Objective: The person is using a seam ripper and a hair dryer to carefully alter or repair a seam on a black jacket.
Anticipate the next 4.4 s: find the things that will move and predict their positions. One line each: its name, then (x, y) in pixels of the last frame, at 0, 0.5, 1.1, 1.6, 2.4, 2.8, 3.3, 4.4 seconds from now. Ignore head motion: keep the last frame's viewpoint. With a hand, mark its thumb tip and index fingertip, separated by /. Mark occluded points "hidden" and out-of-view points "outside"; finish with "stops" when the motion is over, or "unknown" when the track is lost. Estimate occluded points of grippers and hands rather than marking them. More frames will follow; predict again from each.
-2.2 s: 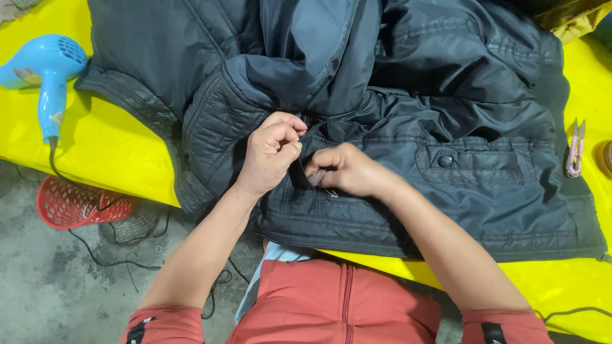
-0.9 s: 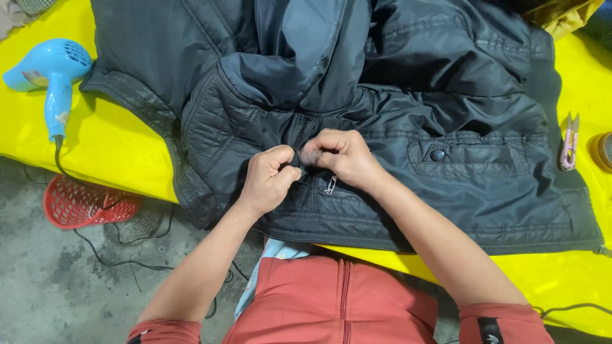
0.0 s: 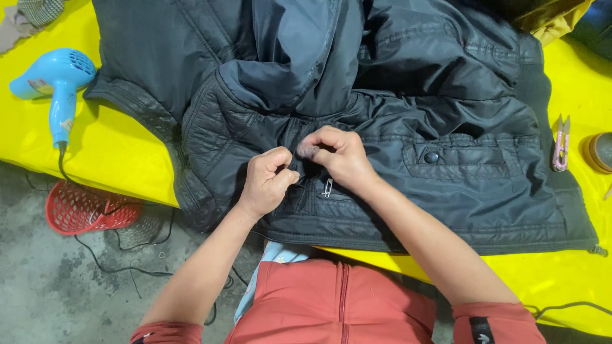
small grey cloth wad: (306, 150) (305, 134) hidden hidden (306, 167) (298, 168) (301, 170) (309, 168)
left hand: (293, 170)/(282, 177) (294, 134)/(289, 137) stops
right hand: (307, 155)/(301, 151) (323, 146)/(310, 139) (313, 139)/(309, 142) (320, 130)/(317, 129) (308, 170)/(304, 163) (298, 174)/(298, 170) (303, 177)/(303, 175) (313, 170)/(307, 163)

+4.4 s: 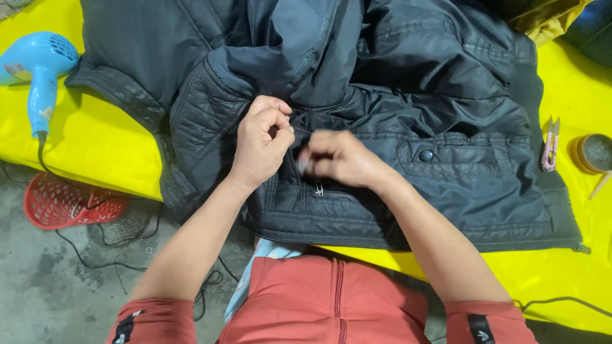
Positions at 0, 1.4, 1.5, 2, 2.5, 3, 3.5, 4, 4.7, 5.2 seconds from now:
black jacket: (338, 115) (335, 119) (335, 119) (335, 119) (341, 111) (344, 108) (341, 107) stops
blue hair dryer: (41, 65) (41, 65) (41, 65) (41, 65) (41, 65) (41, 65) (41, 65) (41, 65) (42, 67) outside
small grey cloth wad: (304, 165) (327, 102) (331, 92) (330, 98) (303, 136) (303, 139) (303, 142) (585, 102) (551, 126) (551, 126)
left hand: (289, 128)/(288, 135) (202, 174)/(167, 158) (201, 170)/(176, 161) (212, 156)/(163, 113) (256, 82)/(255, 86) (256, 77)/(258, 84) (253, 72)/(246, 75) (246, 72)/(233, 51) (67, 99)/(36, 104) (24, 112)/(20, 112)
right hand: (307, 168)/(302, 160) (341, 105)/(339, 99) (343, 95)/(341, 88) (341, 103)/(337, 91) (314, 141)/(306, 133) (304, 129)/(300, 124) (316, 140)/(307, 132) (581, 103)/(588, 107) (549, 117)/(560, 120) (532, 132)/(545, 121)

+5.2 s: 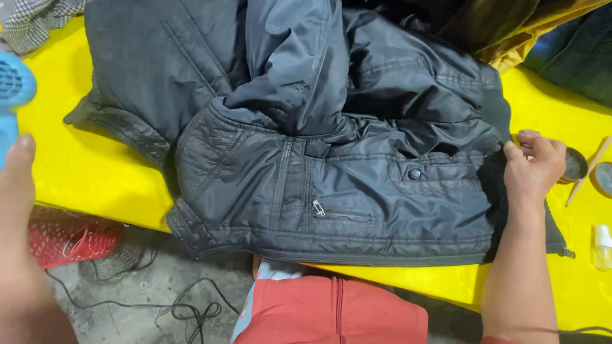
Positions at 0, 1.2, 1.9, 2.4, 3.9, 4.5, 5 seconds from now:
black jacket: (333, 128) (333, 128) (333, 128) (333, 128) (324, 118) stops
blue hair dryer: (11, 94) (277, 239) (15, 88) (37, 99) (28, 102) stops
small grey cloth wad: (528, 137) (530, 133) (529, 135) (527, 137) (513, 138) stops
left hand: (31, 146)/(26, 146) (242, 283)/(222, 272) (42, 138)/(15, 155) (55, 125)/(22, 133) (186, 202)/(206, 194) (198, 181)/(207, 162) (233, 184)/(226, 160)
right hand: (511, 142)/(522, 132) (510, 137)/(520, 134) (510, 139)/(523, 136) (512, 148)/(523, 137) (297, 130)/(295, 100) (275, 151)/(282, 95) (290, 158)/(288, 124)

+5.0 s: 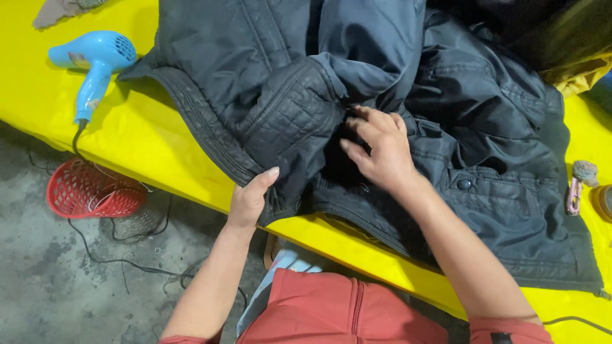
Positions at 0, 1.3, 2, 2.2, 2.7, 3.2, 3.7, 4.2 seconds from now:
black jacket: (381, 122) (386, 120) (388, 121) (385, 124) (382, 125) (384, 126) (394, 135) (396, 132)
left hand: (278, 171)/(274, 146) (228, 110)/(268, 90) (206, 80)/(275, 77) (231, 124)/(257, 106) (261, 183)/(261, 156) (279, 184)/(279, 159) (261, 144)/(265, 132) (270, 147)/(252, 129)
right hand: (335, 154)/(340, 120) (355, 208)/(348, 193) (403, 196)/(388, 174) (347, 251)/(323, 226) (300, 157)/(298, 110) (295, 155)/(295, 111) (331, 226)/(320, 201) (588, 176)/(597, 199)

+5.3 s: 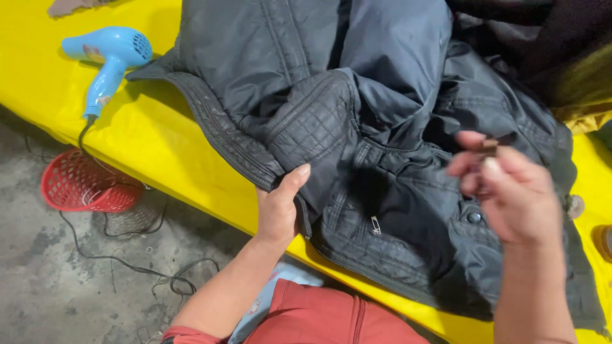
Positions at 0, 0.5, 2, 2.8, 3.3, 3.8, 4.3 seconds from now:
pink thread snips: (486, 162) (337, 149) (363, 160) (363, 161) (363, 163) (368, 148) (387, 134)
left hand: (307, 172)/(286, 146) (317, 165)/(299, 139) (323, 181)/(311, 157) (332, 179)/(319, 148) (326, 182)/(324, 159) (304, 180)/(307, 157) (302, 174)/(308, 149)
right hand: (481, 173)/(476, 167) (328, 164)/(323, 139) (337, 162)/(334, 152) (346, 148)/(343, 155) (327, 166)/(329, 149) (327, 167)/(342, 136) (349, 142)/(345, 142)

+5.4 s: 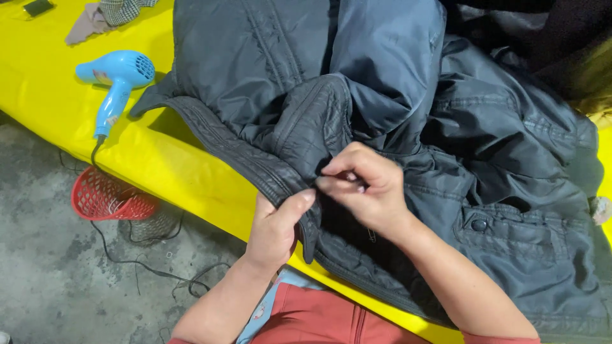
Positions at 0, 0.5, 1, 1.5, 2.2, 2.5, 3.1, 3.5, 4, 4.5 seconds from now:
pink thread snips: (350, 181) (341, 176) (333, 179) (352, 175) (360, 144) (341, 178) (347, 175) (360, 156) (340, 188) (338, 179)
left hand: (307, 197)/(307, 166) (314, 188)/(312, 167) (318, 190)/(316, 171) (325, 199)/(326, 176) (312, 200)/(314, 174) (287, 190)/(287, 161) (317, 211)/(312, 185) (274, 184)/(301, 159) (285, 193)/(318, 173) (284, 188)/(315, 169)
right hand: (317, 180)/(325, 168) (328, 187)/(320, 160) (323, 188)/(317, 168) (324, 188)/(326, 161) (334, 150)/(339, 154) (316, 191)/(320, 147) (320, 176)/(331, 178) (328, 168)/(336, 161) (306, 195)/(318, 167) (309, 180)/(323, 163)

